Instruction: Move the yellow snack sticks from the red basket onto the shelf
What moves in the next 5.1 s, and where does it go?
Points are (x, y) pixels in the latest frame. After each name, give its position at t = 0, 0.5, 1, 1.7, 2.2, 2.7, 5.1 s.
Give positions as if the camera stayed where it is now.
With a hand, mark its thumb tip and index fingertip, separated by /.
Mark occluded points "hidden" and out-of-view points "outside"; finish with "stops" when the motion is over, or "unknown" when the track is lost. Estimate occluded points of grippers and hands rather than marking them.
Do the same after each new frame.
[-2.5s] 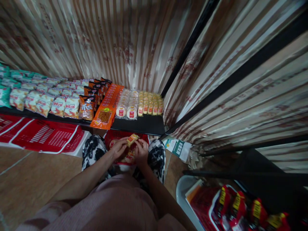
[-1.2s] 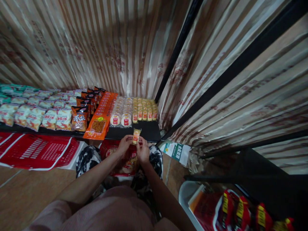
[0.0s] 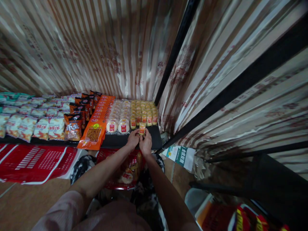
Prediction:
yellow snack stick packet: (142, 129) (142, 126) (140, 124) stops
round white rice cracker packet: (127, 178) (127, 178) (127, 178) (127, 178) (127, 178) (127, 178) (108, 162)
left hand: (140, 136)/(141, 130) (138, 133)/(140, 126) (137, 132)/(138, 126) (134, 134)/(136, 127) (134, 134)/(136, 127) (136, 135)/(138, 132) (117, 168)/(115, 166)
right hand: (142, 136)/(145, 129) (142, 132)/(145, 124) (141, 131)/(143, 123) (140, 132)/(139, 125) stops

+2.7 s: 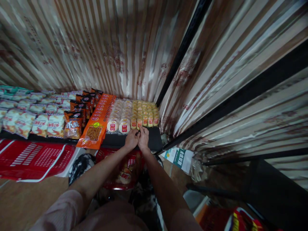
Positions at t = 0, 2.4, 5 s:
round white rice cracker packet: (124, 178) (107, 161) hidden
left hand: (136, 136)/(139, 132) (116, 168)/(114, 166) unknown

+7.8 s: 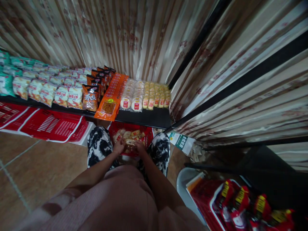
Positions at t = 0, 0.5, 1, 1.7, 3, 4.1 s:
yellow snack stick packet: (131, 142) (132, 140) (134, 137) (134, 138) (136, 137) (142, 136)
left hand: (123, 142)/(125, 140) (126, 138)/(128, 137) (127, 135)/(130, 134) (130, 135)/(131, 132) (131, 136)/(132, 133) (141, 139)/(141, 134)

